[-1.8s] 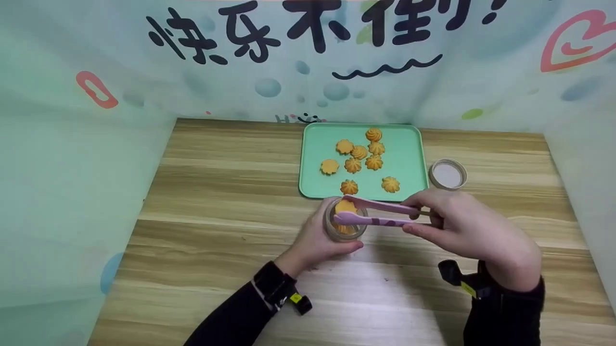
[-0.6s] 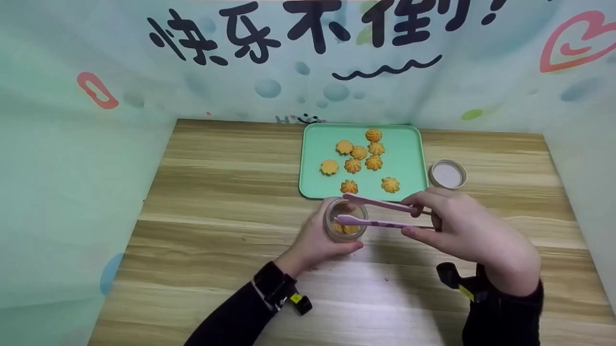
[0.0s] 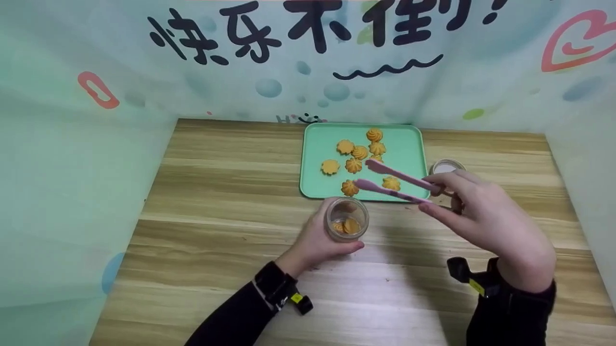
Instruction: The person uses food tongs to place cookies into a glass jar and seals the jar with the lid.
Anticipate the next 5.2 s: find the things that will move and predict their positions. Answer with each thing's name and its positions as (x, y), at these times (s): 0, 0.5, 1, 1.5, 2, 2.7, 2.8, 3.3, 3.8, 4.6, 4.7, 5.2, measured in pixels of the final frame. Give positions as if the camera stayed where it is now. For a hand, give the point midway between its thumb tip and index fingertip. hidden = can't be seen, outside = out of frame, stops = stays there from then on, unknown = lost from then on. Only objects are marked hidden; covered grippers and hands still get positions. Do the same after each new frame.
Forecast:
pink food tongs: (406, 186) (420, 178) (424, 184) (422, 189) (421, 190) (420, 188) (420, 187) (418, 185) (414, 191) (413, 185) stops
right hand: (419, 192) (430, 182) (434, 187) (435, 193) (434, 195) (431, 193) (430, 192) (430, 189) stops

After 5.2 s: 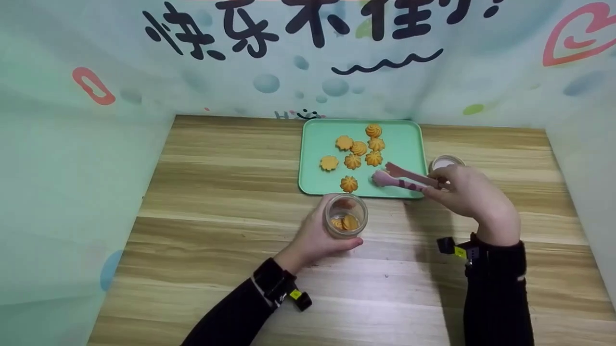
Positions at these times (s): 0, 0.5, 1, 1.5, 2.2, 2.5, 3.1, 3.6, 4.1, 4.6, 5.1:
pink food tongs: (412, 181) (414, 176) (402, 187) (399, 188) (397, 190) (393, 202) (387, 212) (386, 214) (388, 207) (410, 157) (404, 163)
flower-shaped cookie: (381, 179) (370, 184) (370, 184) (369, 184) (350, 185) (346, 201) (344, 211) (343, 215) stops
right hand: (425, 184) (425, 180) (411, 184) (409, 187) (414, 191) (413, 204) (403, 211) (401, 212) (402, 206) (418, 161) (412, 164)

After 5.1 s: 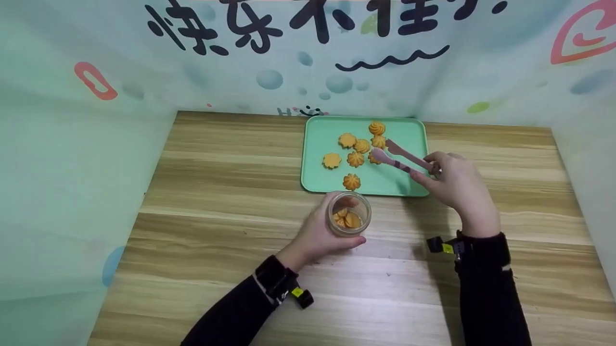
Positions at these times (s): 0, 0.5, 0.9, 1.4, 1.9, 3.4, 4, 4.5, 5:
pink food tongs: (408, 161) (401, 163) (401, 164) (404, 168) (409, 167) (400, 170) (401, 170) (405, 169) (397, 181)
flower-shaped cookie: (376, 157) (376, 157) (376, 157) (375, 161) (376, 166) (371, 166) (369, 169) (366, 174) (366, 174)
right hand: (415, 162) (410, 164) (410, 166) (415, 171) (421, 172) (408, 175) (410, 174) (414, 174) (405, 181)

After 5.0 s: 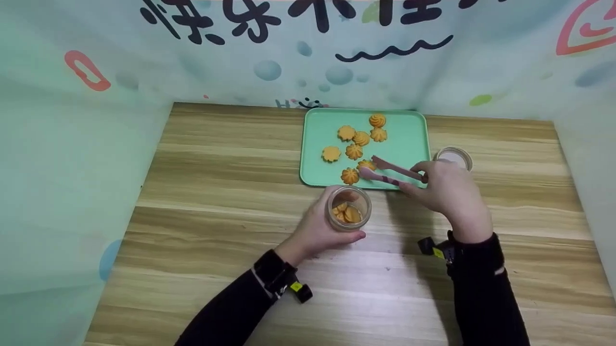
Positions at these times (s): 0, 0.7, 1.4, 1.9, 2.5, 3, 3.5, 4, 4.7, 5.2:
pink food tongs: (397, 175) (396, 169) (401, 198) (396, 210) (400, 204) (404, 184) (407, 136) (404, 147) (405, 148) (413, 142)
flower-shaped cookie: (366, 168) (365, 162) (346, 191) (344, 208) (344, 213) stops
right hand: (405, 175) (405, 173) (417, 196) (407, 208) (412, 205) (416, 185) (414, 142) (411, 149) (414, 150) (422, 146)

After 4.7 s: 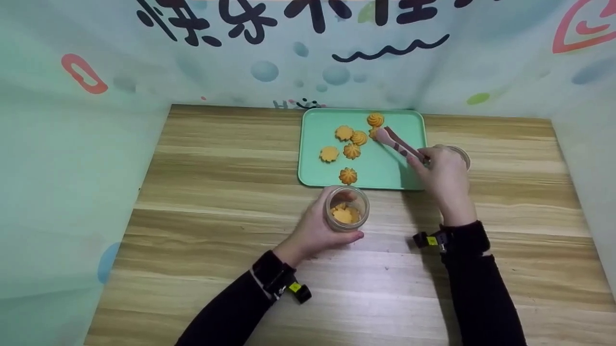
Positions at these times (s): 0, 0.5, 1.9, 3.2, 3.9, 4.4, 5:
pink food tongs: (403, 147) (411, 142) (402, 164) (404, 158) (393, 207) (395, 204) (394, 201)
flower-shaped cookie: (376, 134) (381, 137) (377, 160) (372, 149) (345, 205) (348, 202) (344, 214)
right hand: (412, 149) (420, 145) (413, 169) (417, 166) (407, 206) (407, 203) (409, 200)

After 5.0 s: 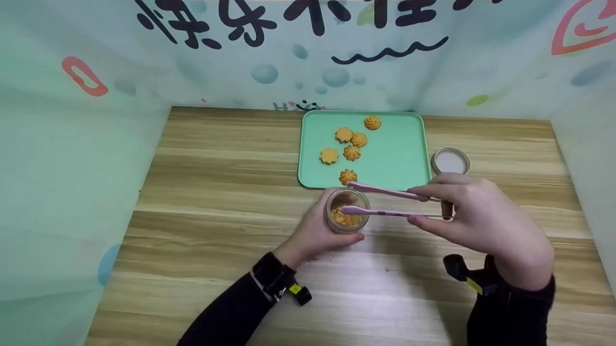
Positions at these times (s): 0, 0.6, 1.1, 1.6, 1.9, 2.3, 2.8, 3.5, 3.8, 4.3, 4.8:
pink food tongs: (394, 203) (402, 167) (401, 129) (394, 129) (392, 129) (394, 131) (399, 145) (401, 145) (393, 165) (391, 209) (390, 213)
round swirl cookie: (372, 122) (372, 122) (372, 122) (372, 122) (371, 121) (374, 121) (378, 137) (373, 135) (354, 148) (347, 203) (347, 208)
right hand: (409, 202) (418, 171) (410, 133) (399, 133) (398, 134) (399, 138) (405, 148) (412, 152) (408, 170) (405, 209) (403, 212)

